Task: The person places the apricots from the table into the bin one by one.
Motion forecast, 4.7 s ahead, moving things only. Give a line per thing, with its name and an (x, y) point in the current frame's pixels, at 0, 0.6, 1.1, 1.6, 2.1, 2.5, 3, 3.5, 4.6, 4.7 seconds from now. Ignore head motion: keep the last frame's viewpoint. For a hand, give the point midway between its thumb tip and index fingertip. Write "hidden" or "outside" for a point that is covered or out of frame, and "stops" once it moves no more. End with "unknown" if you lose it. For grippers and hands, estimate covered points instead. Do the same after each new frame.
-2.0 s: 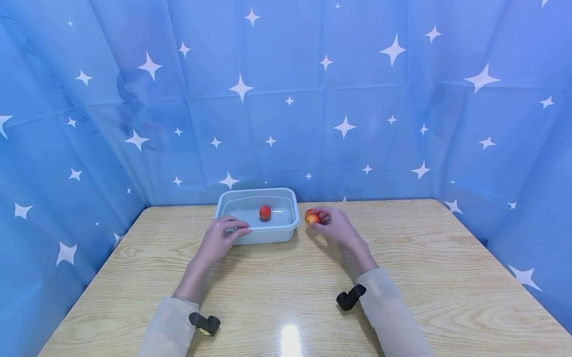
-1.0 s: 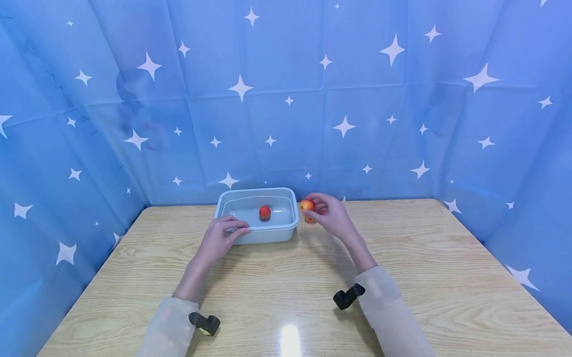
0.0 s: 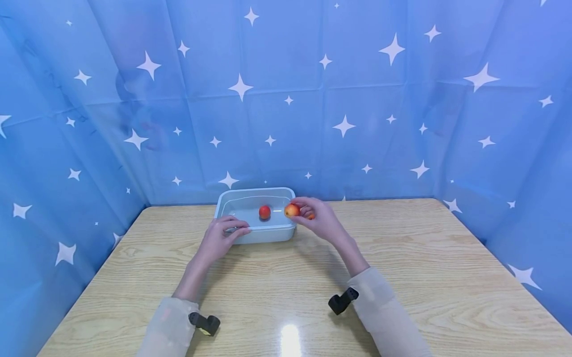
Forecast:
yellow-orange apricot: (292, 210) (278, 218) stops
red apricot: hidden hidden hidden (323, 215) (323, 215) (323, 215) (324, 214) (325, 217) (322, 201) (321, 200)
right hand: (298, 211) (298, 210) (306, 202) (318, 198) (327, 202) (328, 208) (328, 214) (330, 216) (326, 200) (325, 200)

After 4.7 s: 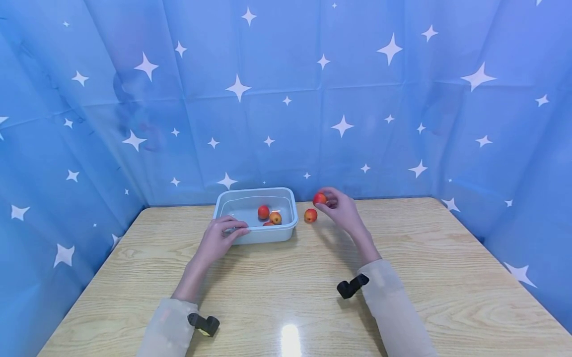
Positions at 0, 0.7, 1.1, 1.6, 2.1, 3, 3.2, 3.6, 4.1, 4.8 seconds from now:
red apricot: (320, 200) (307, 200) (296, 203) (281, 222) hidden hidden hidden hidden hidden hidden
right hand: (324, 200) (311, 200) (301, 204) (295, 206) (299, 201) (313, 201) (314, 204) (314, 211) (315, 217) (318, 214)

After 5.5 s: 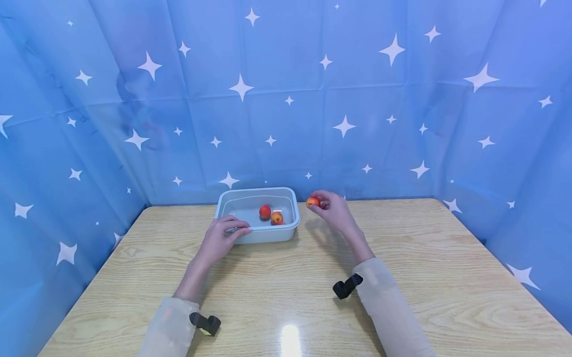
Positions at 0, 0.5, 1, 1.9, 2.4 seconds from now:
orange-red apricot: (313, 202) (307, 199) (296, 202) (284, 222) hidden
right hand: (317, 202) (310, 199) (300, 202) (291, 203) (298, 202)

